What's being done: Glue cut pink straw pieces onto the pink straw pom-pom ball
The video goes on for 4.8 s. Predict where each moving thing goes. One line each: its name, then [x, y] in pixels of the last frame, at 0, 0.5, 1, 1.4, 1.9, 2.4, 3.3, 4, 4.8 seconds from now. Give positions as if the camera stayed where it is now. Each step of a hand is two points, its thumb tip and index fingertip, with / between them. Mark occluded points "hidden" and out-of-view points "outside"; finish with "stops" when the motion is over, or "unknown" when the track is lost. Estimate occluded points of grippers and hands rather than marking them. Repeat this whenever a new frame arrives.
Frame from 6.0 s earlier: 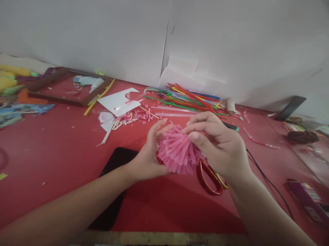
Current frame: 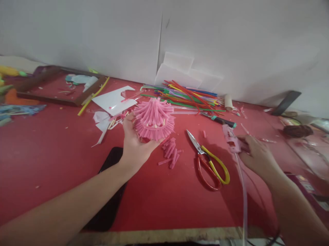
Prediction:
pink straw pom-pom ball: [154, 120] [154, 120] [159, 123] [165, 130] [168, 133] [170, 134] [177, 146] stops
short pink straw piece: [175, 161] [175, 161] [177, 153] hidden hidden hidden [192, 148] stops
left hand: [166, 137]/[142, 115] [164, 137]/[142, 116] [167, 140]/[146, 116] [170, 147]/[148, 118] [171, 149]/[151, 119] [173, 151]/[154, 119] [178, 173]/[168, 127] stops
right hand: [240, 149]/[233, 140] [177, 161]/[181, 147] [172, 159]/[176, 150] [178, 157]/[181, 149] [183, 157]/[180, 148] [185, 158]/[185, 146] [182, 168]/[206, 137] [185, 163]/[187, 157] [185, 168]/[192, 160]

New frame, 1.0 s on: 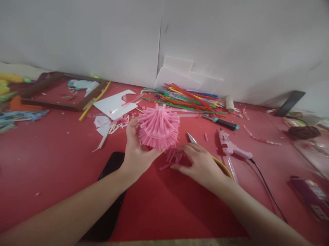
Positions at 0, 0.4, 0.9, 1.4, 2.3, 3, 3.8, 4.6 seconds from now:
pink straw pom-pom ball: [159, 128] [166, 135] [168, 138] [170, 139] [178, 151] [179, 152] [178, 151] [176, 145]
short pink straw piece: [178, 158] hidden hidden hidden [192, 159] [192, 158] [191, 157] [187, 154]
left hand: [168, 144]/[146, 121] [170, 152]/[148, 123] [172, 154]/[151, 124] [174, 156]/[154, 124] [179, 179]/[168, 132] [180, 179]/[169, 134] [179, 178]/[168, 133] [178, 174]/[158, 129]
right hand: [173, 164]/[177, 155] [179, 162]/[182, 154] [184, 162]/[181, 153] [186, 163]/[186, 150] [183, 175]/[207, 145] [186, 169]/[188, 164] [186, 175]/[193, 167] [197, 167]/[191, 165]

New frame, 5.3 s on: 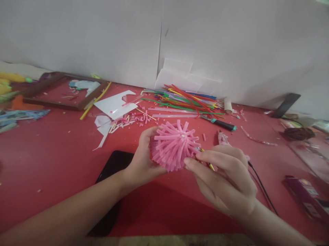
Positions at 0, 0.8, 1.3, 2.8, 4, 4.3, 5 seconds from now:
pink straw pom-pom ball: [175, 146] [176, 147] [176, 149] [163, 126] [162, 123] stops
pink hot glue gun: [225, 141] [225, 141] [225, 141] [225, 141] [225, 121] [220, 122] [218, 123]
left hand: [177, 170]/[160, 130] [179, 173]/[161, 129] [179, 175]/[159, 129] [172, 146]/[150, 116] [200, 175]/[204, 170] [210, 162]/[217, 169] [222, 167]/[216, 170]

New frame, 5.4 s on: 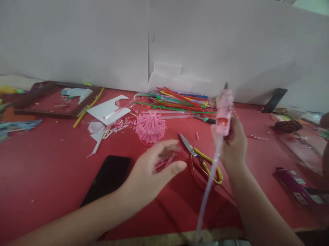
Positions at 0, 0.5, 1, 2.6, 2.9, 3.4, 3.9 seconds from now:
pink straw pom-pom ball: [151, 127] [151, 127] [151, 127] [162, 138] [162, 139] [162, 137] [160, 133]
pink hot glue gun: [225, 111] [226, 120] [211, 137] [205, 167] [206, 167] [201, 165] [200, 166]
left hand: [181, 161]/[172, 146] [163, 146]/[135, 122] [148, 139]/[135, 121] [162, 159]/[161, 131] [162, 159]/[161, 130] [160, 156]/[158, 128] [158, 153]/[154, 125]
right hand: [214, 130]/[216, 124] [214, 130]/[214, 132] [200, 144]/[198, 143] [197, 163]/[194, 160] [198, 164]/[195, 162] [198, 163]/[197, 161] [198, 166]/[198, 163]

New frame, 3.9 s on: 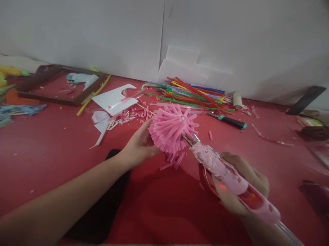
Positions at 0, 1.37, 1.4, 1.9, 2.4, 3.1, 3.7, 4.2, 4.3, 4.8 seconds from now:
pink straw pom-pom ball: [173, 129] [169, 126] [169, 126] [171, 127] [172, 127] [163, 117] [164, 118] [164, 119] [164, 119] [167, 122]
pink hot glue gun: [231, 179] hidden hidden hidden [232, 143] [238, 147] stops
short pink straw piece: [179, 161] [179, 161] [179, 161] [179, 161] [179, 161] [179, 161] [180, 161] [181, 163] [180, 164] [187, 156]
left hand: [168, 151]/[164, 119] [171, 148]/[162, 116] [170, 148]/[162, 116] [171, 154]/[163, 115] [169, 152]/[168, 123] [167, 138]/[160, 121] [168, 139]/[162, 121] [168, 139]/[162, 121] [168, 139]/[163, 121] [170, 143]/[164, 120]

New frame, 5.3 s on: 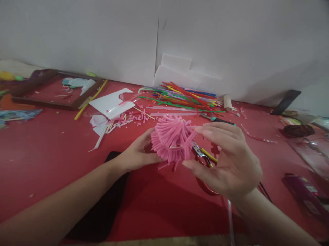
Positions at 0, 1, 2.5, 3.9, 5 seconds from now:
pink straw pom-pom ball: [173, 139] [175, 142] [175, 147] [152, 105] [163, 161]
short pink straw piece: [189, 144] [182, 141] hidden hidden hidden
pile of cut pink straw pieces: [169, 165] [169, 165] hidden [171, 143] [179, 140]
left hand: [167, 160]/[168, 130] [168, 162]/[170, 132] [166, 166]/[167, 131] [158, 123]/[143, 108] [170, 173]/[158, 138]
right hand: [185, 158]/[200, 134] [183, 152]/[189, 138] [187, 152]/[186, 134] [154, 185]/[148, 153] [181, 174]/[180, 166]

